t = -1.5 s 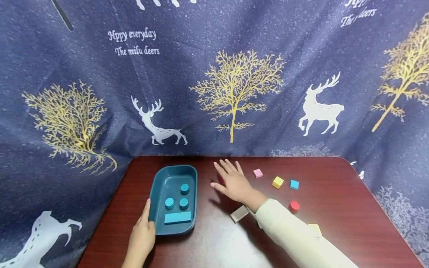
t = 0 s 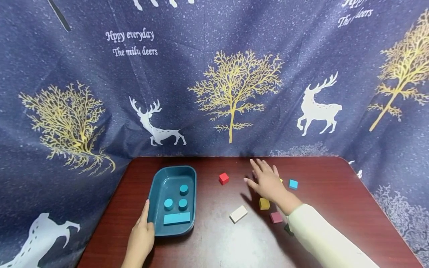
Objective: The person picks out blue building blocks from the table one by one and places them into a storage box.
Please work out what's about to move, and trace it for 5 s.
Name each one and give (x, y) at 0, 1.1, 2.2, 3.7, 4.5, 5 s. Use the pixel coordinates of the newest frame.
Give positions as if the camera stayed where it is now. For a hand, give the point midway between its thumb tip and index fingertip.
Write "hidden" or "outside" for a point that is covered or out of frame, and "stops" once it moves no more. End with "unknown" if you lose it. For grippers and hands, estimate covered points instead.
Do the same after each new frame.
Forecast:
right hand: (248, 169) (271, 170) (284, 183) (292, 185) (289, 182) (285, 179)

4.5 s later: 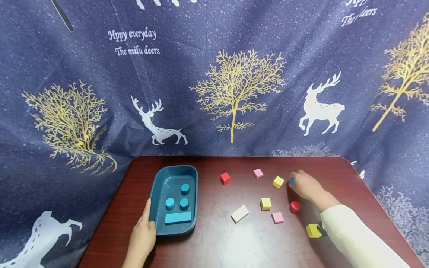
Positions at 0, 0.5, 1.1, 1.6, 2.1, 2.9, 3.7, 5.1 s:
small blue square block: (293, 182) (289, 178) (279, 174) (270, 173) (259, 174) (240, 176) (217, 177) (182, 185)
right hand: (291, 183) (286, 179) (277, 174) (267, 173) (256, 173) (237, 176) (213, 177) (179, 185)

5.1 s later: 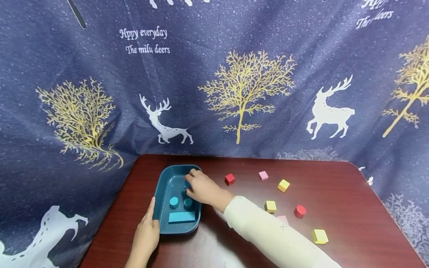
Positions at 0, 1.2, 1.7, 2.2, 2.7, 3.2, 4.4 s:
small blue square block: (188, 185) (175, 185) (172, 190) (173, 191) (173, 192) (173, 191) hidden
right hand: (185, 184) (172, 187) (169, 189) (171, 193) (172, 194) (171, 194) (167, 181)

